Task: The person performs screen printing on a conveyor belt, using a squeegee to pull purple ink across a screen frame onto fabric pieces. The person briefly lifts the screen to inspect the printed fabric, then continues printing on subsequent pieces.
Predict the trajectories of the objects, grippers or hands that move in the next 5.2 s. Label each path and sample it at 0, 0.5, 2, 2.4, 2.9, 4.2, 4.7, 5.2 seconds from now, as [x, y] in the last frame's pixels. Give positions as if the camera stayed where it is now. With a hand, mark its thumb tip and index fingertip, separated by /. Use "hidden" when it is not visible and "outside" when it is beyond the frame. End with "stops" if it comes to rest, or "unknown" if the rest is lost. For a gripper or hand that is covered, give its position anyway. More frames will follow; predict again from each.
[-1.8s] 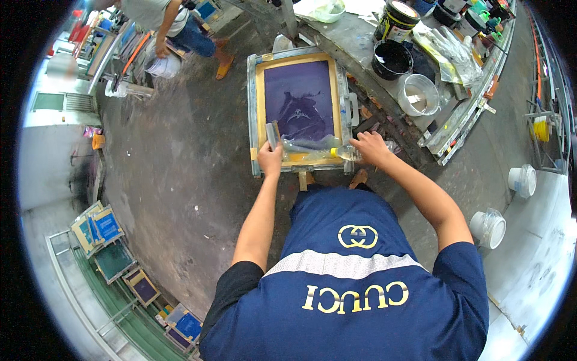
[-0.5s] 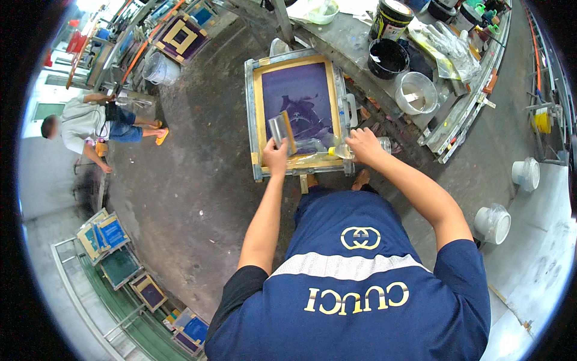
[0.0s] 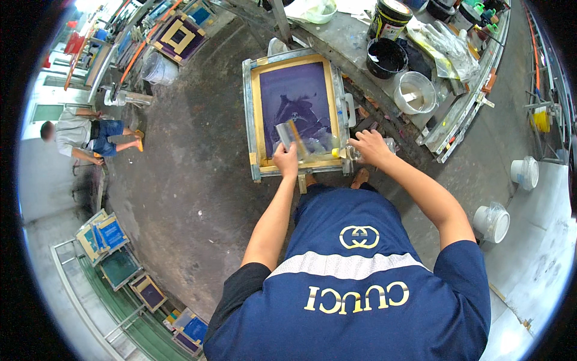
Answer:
screen printing frame with purple mesh: [296, 111] [296, 111] [296, 111] [296, 111] [296, 111] [294, 113] [195, 144] [126, 125]
metal-handled squeegee: [291, 139] [320, 136] [266, 141] [310, 126] [266, 144] [269, 144] [174, 189] [119, 175]
clear plastic bottle with yellow cap: [362, 151] [374, 158] [354, 146] [355, 111] [356, 22] stops
left hand: [292, 142]/[290, 145] [319, 138]/[318, 140] [270, 146]/[268, 148] [310, 131]/[309, 134] [275, 153]/[272, 153] [266, 152]/[262, 154] [166, 191]/[169, 192] [111, 176]/[120, 175]
right hand: [361, 159]/[353, 143] [373, 171]/[375, 144] [351, 158]/[344, 140] [348, 125]/[354, 93] [345, 19]/[373, 12] [341, 112]/[345, 110] [238, 130]/[243, 124] [150, 101]/[157, 90]

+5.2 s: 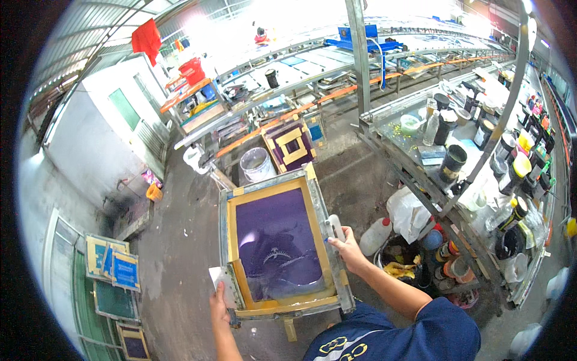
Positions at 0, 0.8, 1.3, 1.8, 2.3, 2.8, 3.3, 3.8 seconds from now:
screen printing frame with purple mesh: [279, 245] [306, 97] [351, 66] [390, 55] [404, 50] [423, 47] [437, 41] [443, 37]
metal-handled squeegee: [229, 286] [258, 117] [321, 73] [374, 58] [390, 52] [413, 47] [428, 41] [435, 35]
left hand: [220, 284]/[227, 285] [253, 110]/[257, 117] [317, 67]/[320, 73] [370, 51]/[372, 60] [386, 49]/[387, 55] [410, 43]/[412, 50] [425, 38]/[426, 42] [432, 33]/[434, 36]
right hand: [330, 239]/[337, 228] [342, 98]/[343, 100] [379, 79]/[382, 80] [415, 72]/[418, 74] [431, 60]/[433, 62] [444, 53]/[446, 56] [455, 46]/[456, 49] [460, 44]/[461, 46]

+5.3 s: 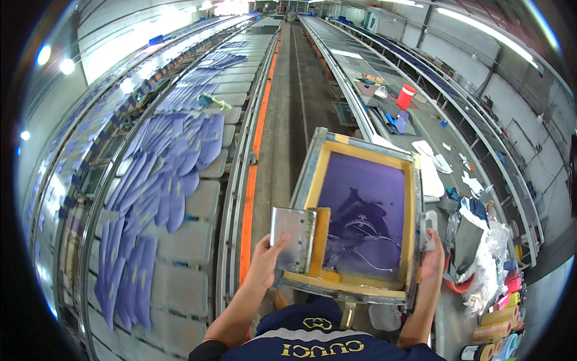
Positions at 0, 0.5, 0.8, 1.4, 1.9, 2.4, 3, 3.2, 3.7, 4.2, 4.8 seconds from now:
screen printing frame with purple mesh: [362, 217] [355, 130] [326, 103] [333, 74] [345, 64] [342, 55] [350, 52] [352, 54] [352, 63] stops
metal-handled squeegee: [299, 240] [314, 127] [291, 103] [310, 68] [326, 59] [326, 49] [339, 47] [341, 49] [342, 58] [340, 55] [344, 62]
left hand: [286, 237]/[289, 236] [305, 121]/[307, 126] [285, 100]/[286, 104] [304, 65]/[306, 70] [322, 55]/[322, 60] [322, 46]/[323, 51] [337, 45]/[337, 49] [341, 46]/[340, 50] [342, 54]/[341, 59] [339, 55]/[338, 54] [343, 61]/[342, 61]
right hand: [437, 234]/[428, 232] [407, 144]/[402, 145] [371, 103]/[367, 104] [367, 77]/[367, 80] [370, 68]/[372, 72] [363, 59]/[364, 62] [365, 56]/[368, 59] [365, 60]/[368, 62] [360, 68]/[360, 69] stops

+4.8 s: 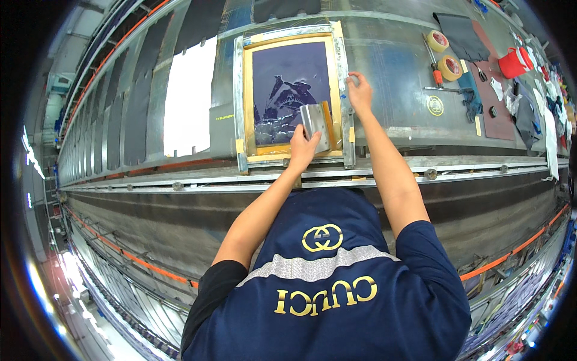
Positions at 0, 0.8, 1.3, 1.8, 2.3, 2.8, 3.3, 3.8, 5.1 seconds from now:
screen printing frame with purple mesh: [291, 96] [296, 93] [298, 100] [305, 93] [305, 93] [305, 93] [305, 101] [304, 98] [305, 95]
metal-handled squeegee: [316, 126] [295, 117] [298, 154] [283, 141] [291, 138] [266, 120] [278, 123] [318, 132] [310, 132]
left hand: [315, 132]/[305, 132] [289, 134]/[287, 122] [285, 172]/[296, 155] [276, 167]/[275, 151] [283, 139]/[282, 135] [265, 133]/[255, 136] [277, 133]/[267, 136] [305, 141]/[314, 129] [300, 148]/[310, 131]
right hand: [347, 78]/[349, 74] [351, 81]/[353, 76] [351, 83]/[354, 78] [344, 104]/[347, 92] [311, 146]/[306, 133] [327, 102]/[330, 86] [355, 88]/[366, 75] [355, 88]/[362, 78] [360, 82]/[361, 76]

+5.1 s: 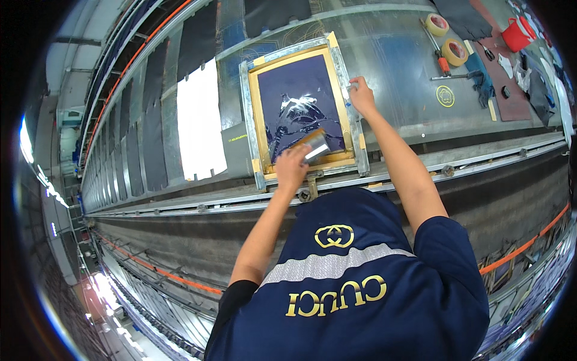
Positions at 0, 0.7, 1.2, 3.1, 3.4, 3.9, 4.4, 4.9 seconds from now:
screen printing frame with purple mesh: [301, 108] [300, 112] [301, 110] [273, 106] [207, 134] [177, 163] [166, 169] [170, 167]
metal-handled squeegee: [308, 148] [301, 145] [295, 93] [283, 139] [213, 172] [162, 188] [156, 182] [166, 201]
left hand: [301, 164]/[308, 148] [298, 151]/[298, 142] [285, 99]/[290, 92] [284, 154]/[285, 137] [213, 183]/[210, 172] [166, 197]/[165, 197] [156, 192]/[155, 186] [167, 208]/[165, 200]
right hand: [353, 87]/[353, 80] [354, 84]/[352, 80] [355, 86]/[354, 82] [326, 66]/[325, 65] [238, 97]/[238, 96] [192, 144]/[193, 142] [175, 155]/[177, 153] [179, 155]/[181, 153]

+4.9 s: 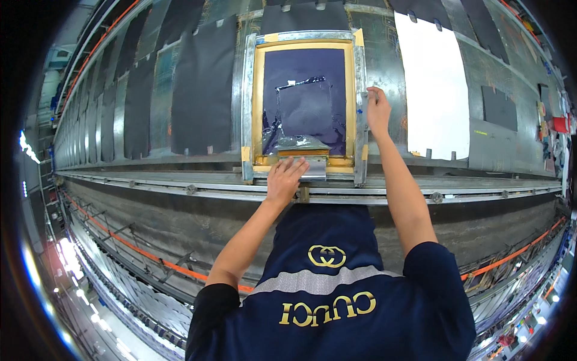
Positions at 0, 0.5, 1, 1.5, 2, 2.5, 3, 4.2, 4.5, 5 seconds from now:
screen printing frame with purple mesh: [304, 105] [304, 103] [305, 101] [305, 100] [302, 100] [229, 100] [202, 108] [204, 107] stops
metal-handled squeegee: [304, 164] [306, 100] [307, 89] [303, 104] [308, 139] [240, 140] [197, 153] [202, 114] [199, 126] [205, 140]
left hand: [296, 179]/[307, 163] [296, 109]/[307, 102] [297, 98]/[305, 91] [295, 108]/[304, 101] [300, 148]/[310, 139] [236, 157]/[240, 139] [191, 169]/[194, 156] [195, 121]/[202, 114] [194, 127]/[198, 119] [200, 148]/[206, 138]
right hand: [372, 95]/[370, 93] [371, 94]/[370, 93] [373, 93]/[371, 90] [371, 90]/[370, 89] [373, 87]/[372, 84] [295, 75]/[296, 72] [247, 91]/[249, 88] [251, 91]/[252, 90] [249, 89]/[251, 87] [254, 86]/[256, 85]

